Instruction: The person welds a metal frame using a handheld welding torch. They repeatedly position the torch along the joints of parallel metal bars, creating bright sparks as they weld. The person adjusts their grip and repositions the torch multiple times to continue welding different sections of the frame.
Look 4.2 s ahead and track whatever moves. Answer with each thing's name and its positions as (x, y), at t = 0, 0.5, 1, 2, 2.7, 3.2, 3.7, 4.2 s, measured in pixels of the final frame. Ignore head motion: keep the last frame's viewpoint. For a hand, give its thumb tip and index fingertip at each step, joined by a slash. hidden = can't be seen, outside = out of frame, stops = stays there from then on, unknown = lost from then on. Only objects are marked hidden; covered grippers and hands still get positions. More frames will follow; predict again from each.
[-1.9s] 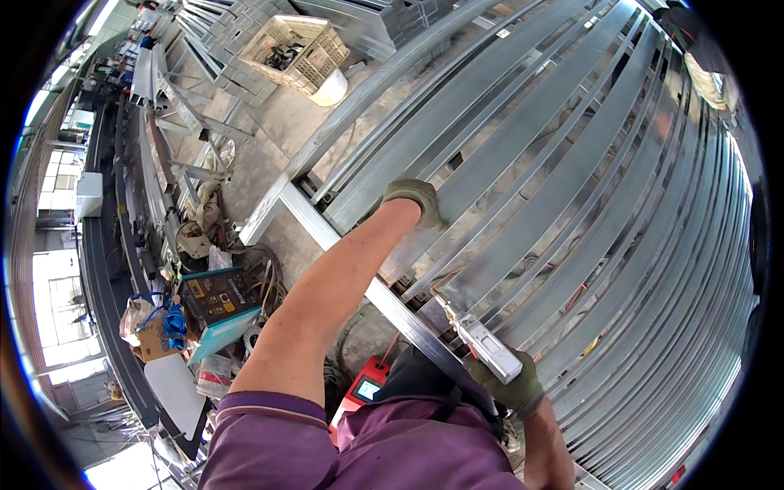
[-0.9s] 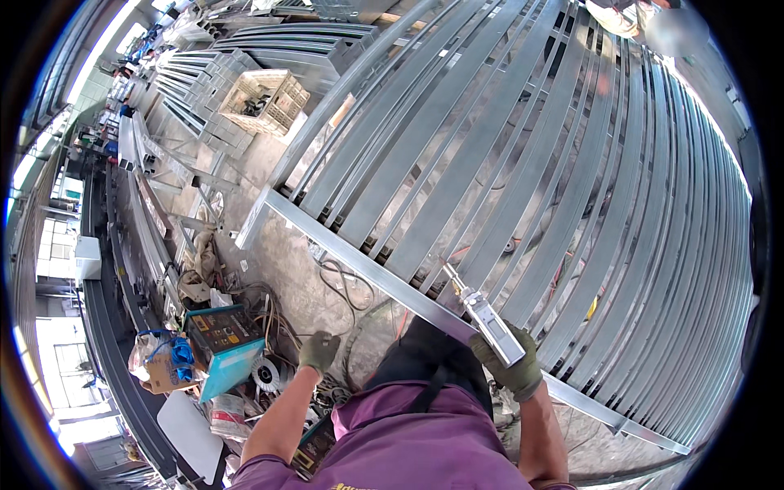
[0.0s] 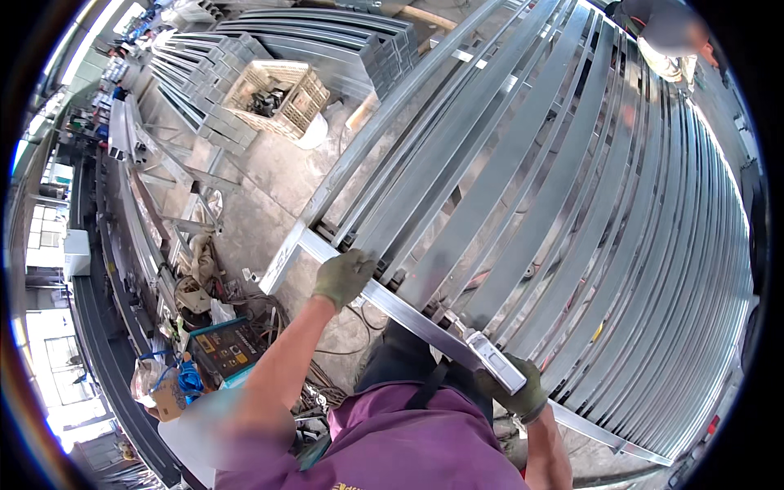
silver handheld welding torch: (492, 359) (470, 314) (450, 298) (440, 297) (440, 301) (444, 304) stops
left hand: (377, 263)/(367, 264) (426, 238)/(413, 237) (421, 238)/(412, 241) (418, 237)/(410, 239) (423, 238)/(413, 236) stops
right hand: (477, 380)/(486, 363) (457, 338)/(465, 325) (445, 324)/(443, 310) (434, 318)/(430, 307) (434, 326)/(435, 313) (437, 328)/(437, 316) stops

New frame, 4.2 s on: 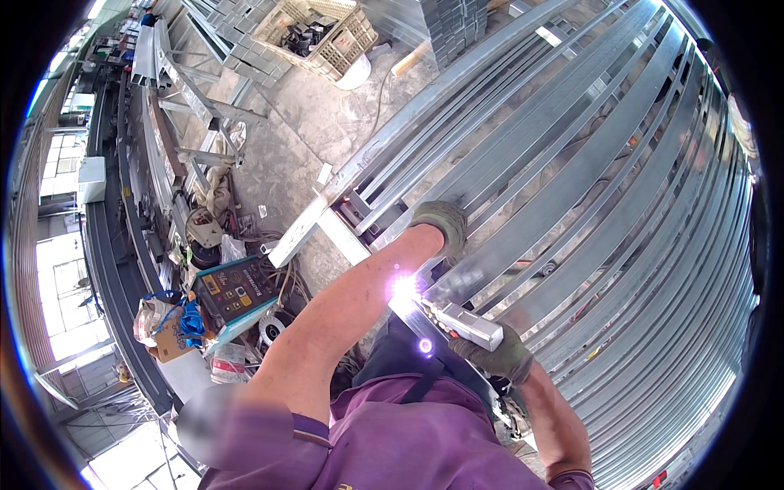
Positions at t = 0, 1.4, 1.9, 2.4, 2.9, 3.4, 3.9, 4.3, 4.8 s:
silver handheld welding torch: (467, 325) (488, 332) (475, 329) (496, 344) (448, 281) (435, 282) stops
left hand: (462, 240)/(449, 231) (443, 219)/(421, 198) (448, 217)/(422, 201) (449, 216)/(424, 201) (446, 218)/(421, 201) (445, 219)/(419, 204) (442, 215)/(421, 201) stops
right hand: (454, 347)/(456, 333) (473, 355)/(472, 336) (460, 358)/(463, 337) (474, 370)/(478, 349) (432, 311)/(432, 290) (419, 306)/(421, 290) stops

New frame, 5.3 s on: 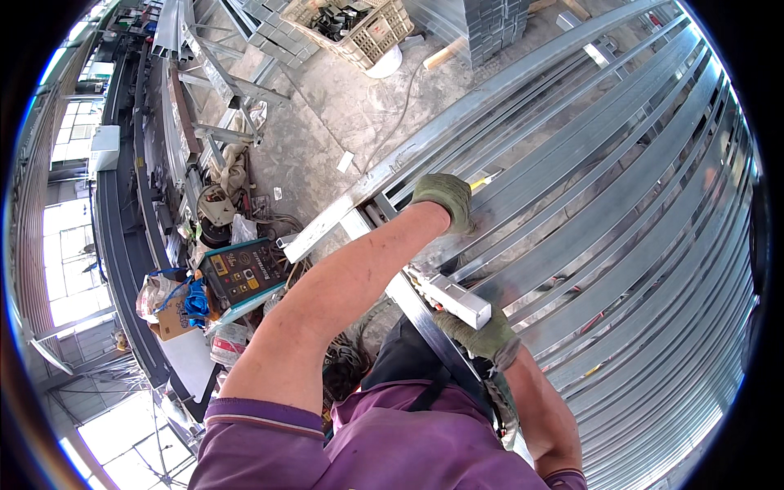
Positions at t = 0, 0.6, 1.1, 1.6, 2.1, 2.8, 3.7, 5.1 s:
silver handheld welding torch: (454, 299) (457, 300) (457, 301) (459, 303) (460, 304) (462, 304) (464, 306) (468, 312)
right hand: (437, 323)/(441, 308) (439, 325)/(444, 310) (439, 328)/(444, 309) (441, 328)/(447, 310) (442, 329)/(448, 313) (445, 331)/(449, 311) (448, 333)/(452, 315) (450, 340)/(456, 322)

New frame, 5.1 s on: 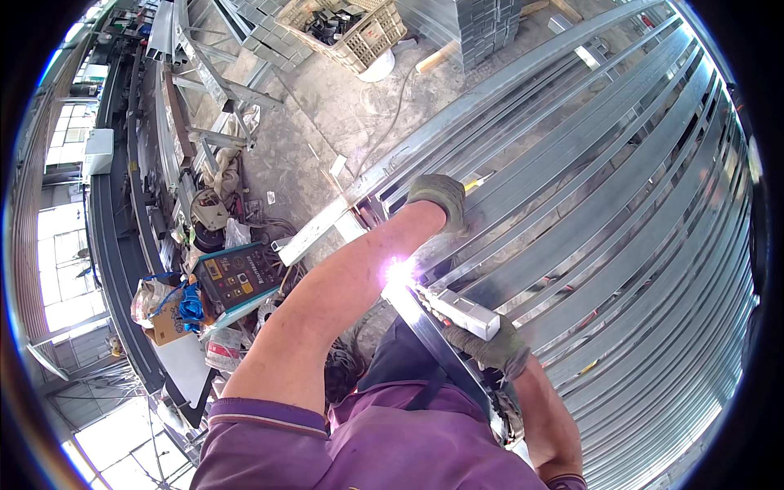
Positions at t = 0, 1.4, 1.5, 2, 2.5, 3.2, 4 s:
silver handheld welding torch: (463, 312) (467, 318) (467, 318) (469, 321) (470, 323) (467, 315) (447, 304)
right hand: (446, 340)/(451, 323) (448, 342)/(453, 325) (449, 344)/(457, 326) (451, 345)/(454, 326) (454, 346)/(460, 332) (447, 339)/(451, 319) (428, 327)/(433, 312)

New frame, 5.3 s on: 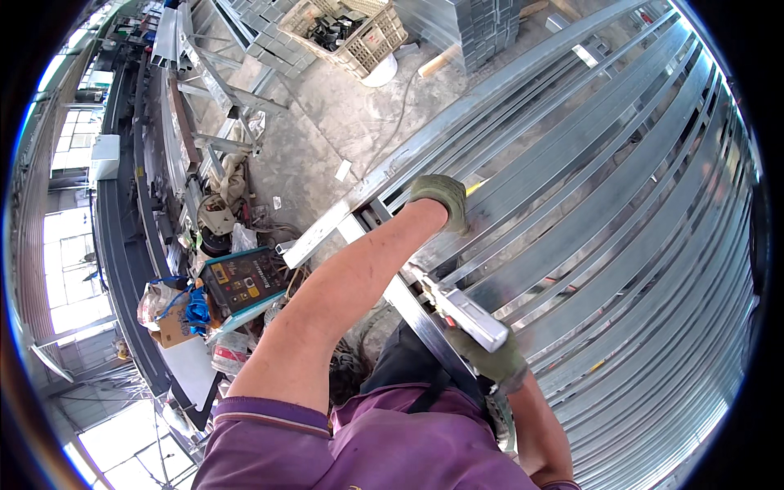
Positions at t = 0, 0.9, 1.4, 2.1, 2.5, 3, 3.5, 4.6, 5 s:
silver handheld welding torch: (470, 316) (517, 366) (523, 382) (433, 401) (416, 383) (461, 330) (450, 319) (483, 338) (486, 336)
left hand: (467, 235)/(445, 211) (348, 342)/(337, 341) (349, 325)/(339, 325) (343, 301)/(340, 303) (335, 319)/(330, 321) (345, 317)/(341, 320) (343, 327)/(343, 330) (343, 326)/(343, 327) (354, 316)/(353, 324)
right hand: (449, 337)/(453, 320) (494, 385)/(504, 371) (504, 395)/(507, 388) (412, 412)/(426, 401) (412, 397)/(421, 381) (439, 353)/(450, 337) (430, 343)/(436, 321) (460, 355)/(456, 346) (462, 356)/(468, 341)

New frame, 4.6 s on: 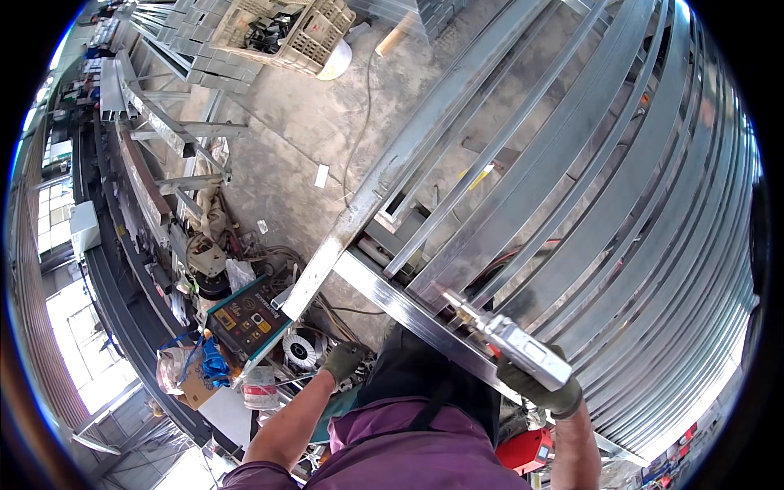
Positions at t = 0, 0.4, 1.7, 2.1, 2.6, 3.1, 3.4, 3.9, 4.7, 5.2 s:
silver handheld welding torch: (524, 349) (529, 348) (522, 355) (500, 351) (498, 335) (493, 329) (495, 329) stops
left hand: (365, 352)/(365, 351) (378, 358)/(378, 363) outside unknown
right hand: (504, 373)/(498, 364) (507, 376)/(509, 357) (500, 383)/(506, 361) (479, 382)/(486, 356) (479, 370)/(480, 343) (477, 365)/(475, 340) (478, 365)/(473, 340) (480, 366)/(477, 339) stops

